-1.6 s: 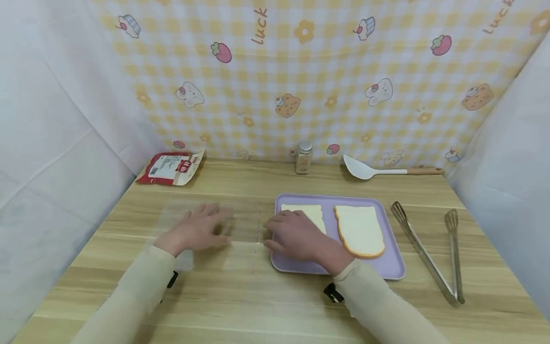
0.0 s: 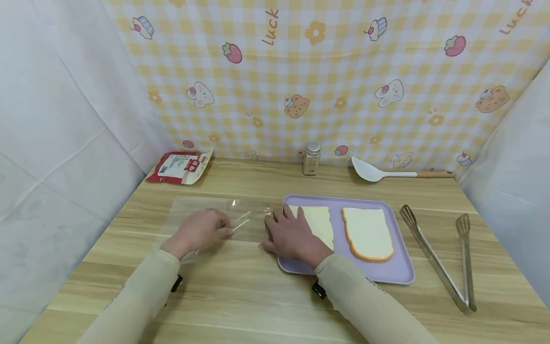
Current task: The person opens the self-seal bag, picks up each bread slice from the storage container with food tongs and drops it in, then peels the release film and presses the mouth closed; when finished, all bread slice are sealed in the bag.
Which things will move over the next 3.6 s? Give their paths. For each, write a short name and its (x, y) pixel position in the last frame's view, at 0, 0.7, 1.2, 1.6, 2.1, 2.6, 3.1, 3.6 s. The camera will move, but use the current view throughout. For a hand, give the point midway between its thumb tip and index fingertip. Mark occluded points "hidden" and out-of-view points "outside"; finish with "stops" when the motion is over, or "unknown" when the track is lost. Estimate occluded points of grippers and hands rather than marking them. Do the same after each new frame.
left hand: (227, 234) (218, 228) (214, 231) (211, 228) (204, 219) (200, 209) (202, 209) (204, 215)

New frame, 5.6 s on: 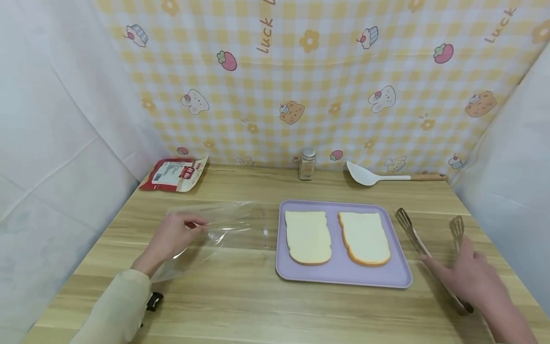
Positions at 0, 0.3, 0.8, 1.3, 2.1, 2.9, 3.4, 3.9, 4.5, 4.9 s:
metal food tongs: (445, 262) (446, 262) (448, 263) (453, 253) (392, 249) (347, 269) (337, 276) (340, 278) (336, 274) (334, 270)
right hand: (448, 248) (447, 253) (452, 260) (451, 254) (387, 251) (346, 266) (333, 273) (336, 274) (331, 271) (330, 268)

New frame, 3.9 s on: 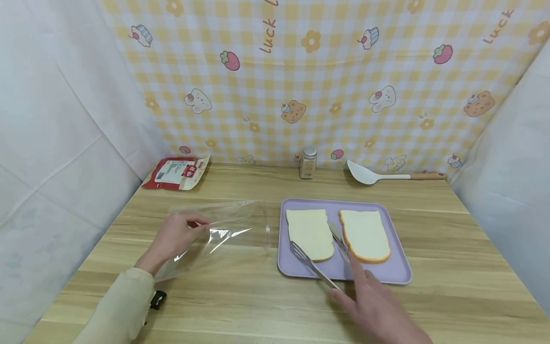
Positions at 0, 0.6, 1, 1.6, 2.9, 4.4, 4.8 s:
metal food tongs: (341, 273) (338, 270) (336, 266) (336, 266) (335, 267) (330, 247) (325, 250)
bread slice with pale crust: (310, 234) (311, 234) (310, 234) (311, 234) (305, 230) (290, 224) (284, 229)
right hand: (337, 270) (333, 268) (331, 264) (332, 265) (330, 267) (330, 255) (326, 257)

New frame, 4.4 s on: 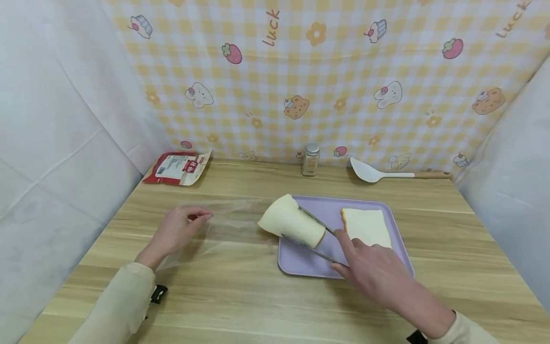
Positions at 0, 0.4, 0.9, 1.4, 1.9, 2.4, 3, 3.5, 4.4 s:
metal food tongs: (332, 247) (326, 249) (323, 245) (323, 246) (316, 249) (318, 245) (314, 247) (300, 247) (282, 244)
bread slice with pale crust: (291, 223) (285, 227) (280, 231) (279, 236) (271, 241) (272, 238) (268, 241) (254, 241) (238, 237)
left hand: (206, 217) (206, 217) (207, 217) (206, 215) (209, 223) (205, 218) (206, 217) (214, 220) (217, 220)
right hand: (332, 254) (328, 257) (323, 253) (324, 253) (316, 254) (316, 250) (313, 251) (300, 251) (281, 247)

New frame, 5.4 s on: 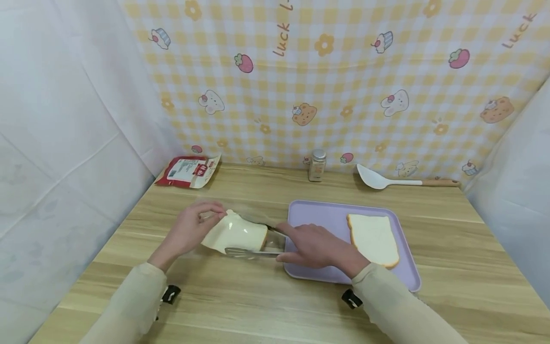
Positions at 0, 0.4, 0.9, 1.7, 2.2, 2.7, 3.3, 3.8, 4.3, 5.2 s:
metal food tongs: (275, 243) (271, 244) (266, 242) (269, 240) (261, 240) (256, 243) (255, 244) (252, 244) stops
bread slice with pale crust: (235, 234) (230, 238) (229, 236) (231, 232) (225, 235) (220, 238) (216, 243) stops
left hand: (220, 216) (222, 218) (221, 219) (218, 220) (222, 223) (225, 227) (220, 227) (222, 228) (222, 228) (219, 222)
right hand: (273, 245) (271, 247) (265, 244) (267, 241) (259, 243) (254, 244) (255, 244) (251, 244) (247, 242) (248, 241)

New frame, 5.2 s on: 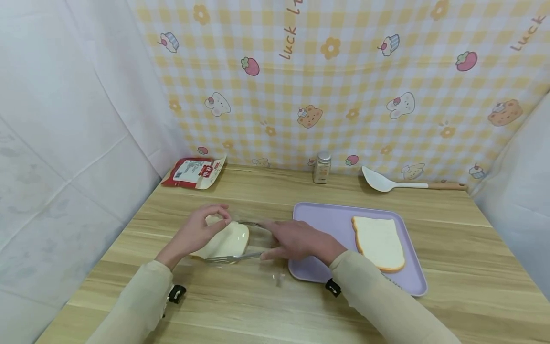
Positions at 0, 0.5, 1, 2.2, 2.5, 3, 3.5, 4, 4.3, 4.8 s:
metal food tongs: (258, 241) (265, 238) (294, 241) (403, 263) (413, 281) (404, 280) (401, 276) stops
right hand: (253, 241) (263, 240) (289, 241) (399, 263) (413, 281) (404, 278) (400, 271) stops

